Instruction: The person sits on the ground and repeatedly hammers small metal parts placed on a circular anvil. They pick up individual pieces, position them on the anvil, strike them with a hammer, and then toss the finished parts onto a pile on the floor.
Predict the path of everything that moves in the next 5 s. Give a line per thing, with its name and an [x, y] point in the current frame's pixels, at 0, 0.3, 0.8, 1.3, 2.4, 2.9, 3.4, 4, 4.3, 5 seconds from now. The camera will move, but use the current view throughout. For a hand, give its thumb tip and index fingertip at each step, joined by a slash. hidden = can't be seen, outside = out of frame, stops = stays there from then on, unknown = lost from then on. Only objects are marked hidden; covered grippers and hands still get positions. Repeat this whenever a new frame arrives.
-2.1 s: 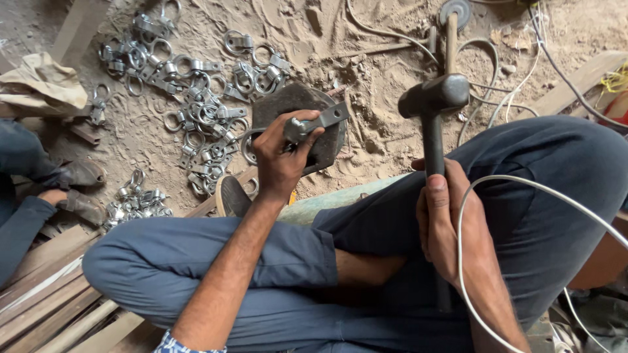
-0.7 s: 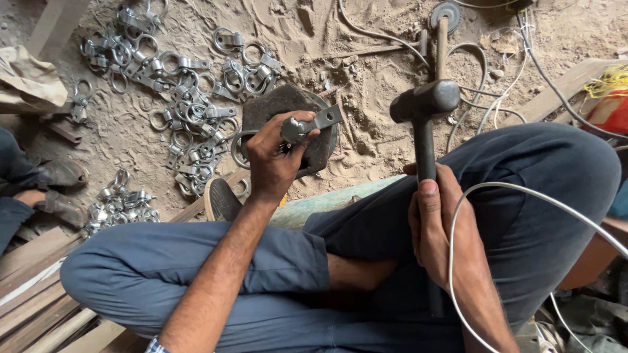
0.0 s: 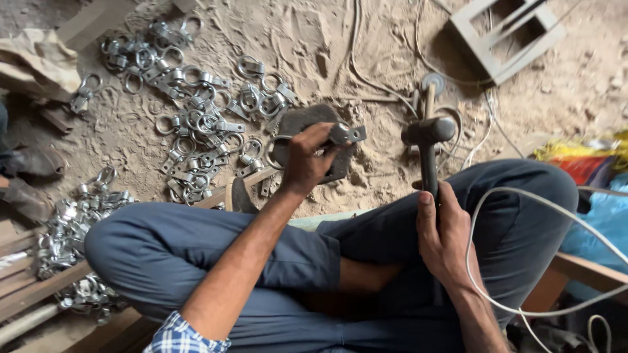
black hammer with dark handle: [429, 175] [406, 184] [609, 250] [404, 201] [374, 124] stops
steel punch: [334, 138] [343, 142] [345, 142] [343, 143] [276, 96] [299, 139] [311, 146] [318, 137] [319, 140] [305, 146]
left hand: [347, 144]/[343, 132] [352, 150]/[347, 132] [352, 150]/[348, 133] [355, 150]/[347, 134] [277, 100]/[283, 105] [316, 144]/[316, 137] [331, 149]/[330, 137] [336, 144]/[334, 135] stops
right hand: [425, 192]/[417, 189] [405, 208]/[403, 200] [515, 216]/[506, 193] [405, 220]/[398, 228] [348, 141]/[364, 137] [351, 144]/[363, 141] [349, 145]/[362, 140] [351, 143]/[361, 136] stops

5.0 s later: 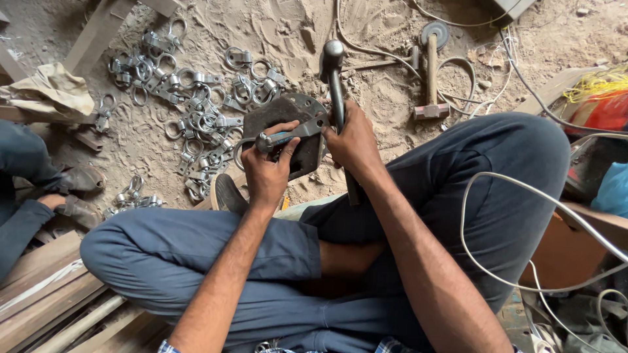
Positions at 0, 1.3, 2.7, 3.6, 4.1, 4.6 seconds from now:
black hammer with dark handle: [339, 106] [339, 112] [351, 198] [354, 112] [354, 110] [359, 116]
steel punch: [267, 143] [285, 139] [299, 130] [274, 147] [284, 141] [311, 131]
left hand: [299, 139]/[292, 125] [308, 140]/[302, 126] [309, 131]/[307, 128] [300, 148]/[293, 135] [309, 141]/[302, 128] [320, 138]/[313, 126]
right hand: [323, 129]/[335, 118] [322, 129]/[335, 126] [351, 208]/[350, 224] [329, 131]/[346, 128] [332, 128]/[347, 127] [357, 135]/[355, 148]

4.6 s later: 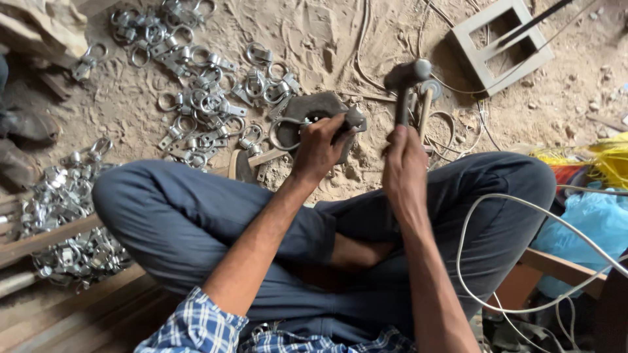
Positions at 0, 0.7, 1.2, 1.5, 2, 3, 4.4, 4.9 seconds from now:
black hammer with dark handle: [401, 118] [391, 175] [420, 169] [422, 177] [418, 170] [573, 124] [381, 132] [381, 125]
steel punch: [347, 124] [346, 135] [323, 126] [325, 127] [330, 124] [352, 130] [272, 136] [280, 107]
metal strap clamp with ring: [316, 128] [316, 136] [324, 135] [323, 134] [329, 131] [318, 137] [329, 135] [331, 135]
left hand: [355, 131]/[349, 120] [352, 137]/[347, 123] [341, 133]/[339, 125] [345, 132]/[344, 122] [351, 131]/[348, 121] [354, 136]/[353, 124] [306, 113]/[294, 124] [306, 111]/[295, 124]
right hand: [398, 131]/[386, 144] [386, 190]/[387, 193] [426, 181]/[411, 201] [426, 182]/[405, 198] [425, 177]/[404, 194] [436, 171]/[436, 169] [364, 111]/[363, 120] [370, 109]/[362, 122]

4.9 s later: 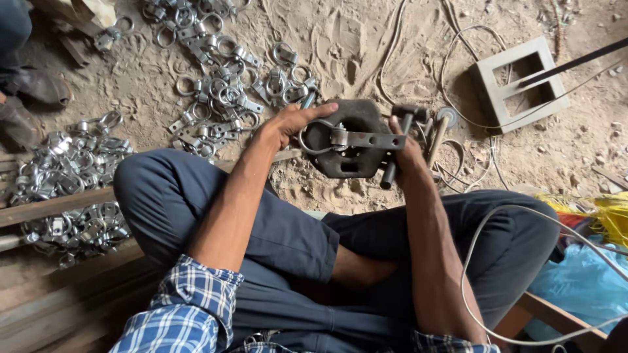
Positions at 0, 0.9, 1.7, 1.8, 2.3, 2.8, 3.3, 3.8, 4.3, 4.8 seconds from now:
black hammer with dark handle: [402, 137] [413, 146] [424, 138] [424, 138] [427, 135] [442, 195] [415, 214] [416, 203] [444, 233] [443, 234]
steel punch: [305, 104] [299, 95] [355, 125] [358, 127] [377, 129] [387, 145] [375, 143] [377, 145] [289, 84] [353, 37]
metal strap clamp with ring: [351, 139] [350, 134] [351, 132] [350, 133] [352, 132] [347, 143] [341, 140] [346, 135] [351, 131] [335, 121]
left hand: [332, 112]/[315, 123] [303, 85]/[295, 100] [379, 135]/[376, 127] [382, 137]/[378, 128] [390, 140]/[387, 131] [390, 151]/[392, 135] [384, 151]/[386, 132] [381, 148]/[382, 131] [317, 107]/[300, 102] [347, 58]/[353, 47]
right hand: [395, 120]/[383, 131] [407, 131]/[398, 138] [401, 134]/[400, 138] [400, 134]/[399, 139] [410, 130]/[406, 144] [440, 219]/[431, 218] [422, 226]/[421, 235] [414, 218]/[405, 226] [441, 238]/[424, 251] [442, 237]/[427, 253]

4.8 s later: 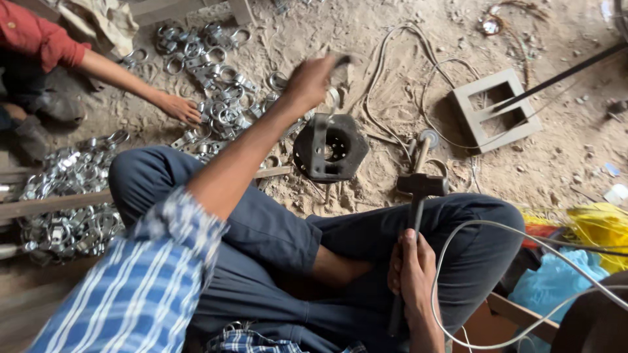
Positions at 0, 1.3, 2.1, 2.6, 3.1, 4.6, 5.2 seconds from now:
black hammer with dark handle: [412, 227] [415, 225] [417, 225] [415, 222] [412, 218] [379, 211] [371, 207]
steel punch: [336, 62] [278, 119] [288, 123] [298, 129] [312, 126] [295, 125] [306, 127]
metal strap clamp with ring: [321, 132] [333, 137] [337, 143] [340, 144] [339, 140] stops
left hand: [331, 79]/[336, 70] [290, 132]/[282, 129] [303, 132]/[305, 130] [311, 141]/[307, 133] [318, 135]/[316, 126] [307, 135]/[304, 131] [312, 140]/[307, 128]
right hand: [411, 229]/[398, 246] [413, 229]/[402, 245] [414, 228]/[403, 245] [412, 227]/[400, 244] [409, 224]/[398, 239] [390, 215]/[368, 229] [373, 214]/[361, 230]

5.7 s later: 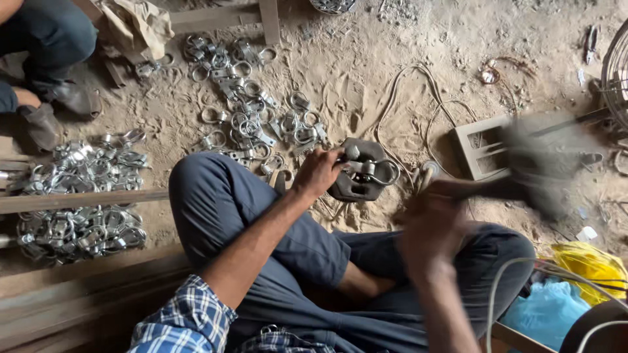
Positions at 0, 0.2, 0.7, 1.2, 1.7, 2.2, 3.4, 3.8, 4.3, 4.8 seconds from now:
black hammer with dark handle: [486, 188] [391, 206] [409, 233] [405, 230] [452, 180] [402, 216] [412, 224] [413, 187] [396, 220] [401, 230]
steel punch: [346, 155] [354, 173] [326, 136] [335, 144] [345, 157] [342, 155] [337, 151] [346, 164] [334, 160] [326, 146]
metal strap clamp with ring: [365, 169] [376, 189] [366, 164] [368, 163] [363, 172] [365, 168] [367, 165] [365, 175] [357, 170] [365, 167]
left hand: [345, 168]/[341, 159] [350, 167]/[356, 162] [338, 148]/[326, 145] [344, 154]/[340, 150] [348, 165]/[344, 154] [352, 162]/[339, 157] [345, 159]/[337, 154] [347, 168]/[345, 156] [342, 164]/[335, 157] [338, 156]/[336, 151]
right hand: [424, 194]/[418, 194] [368, 216]/[370, 209] [415, 236]/[396, 248] [413, 233]/[393, 247] [431, 210]/[426, 211] [407, 231]/[398, 240] [420, 230]/[399, 241] [410, 207]/[409, 213] [400, 232]/[390, 243] [411, 236]/[391, 248]

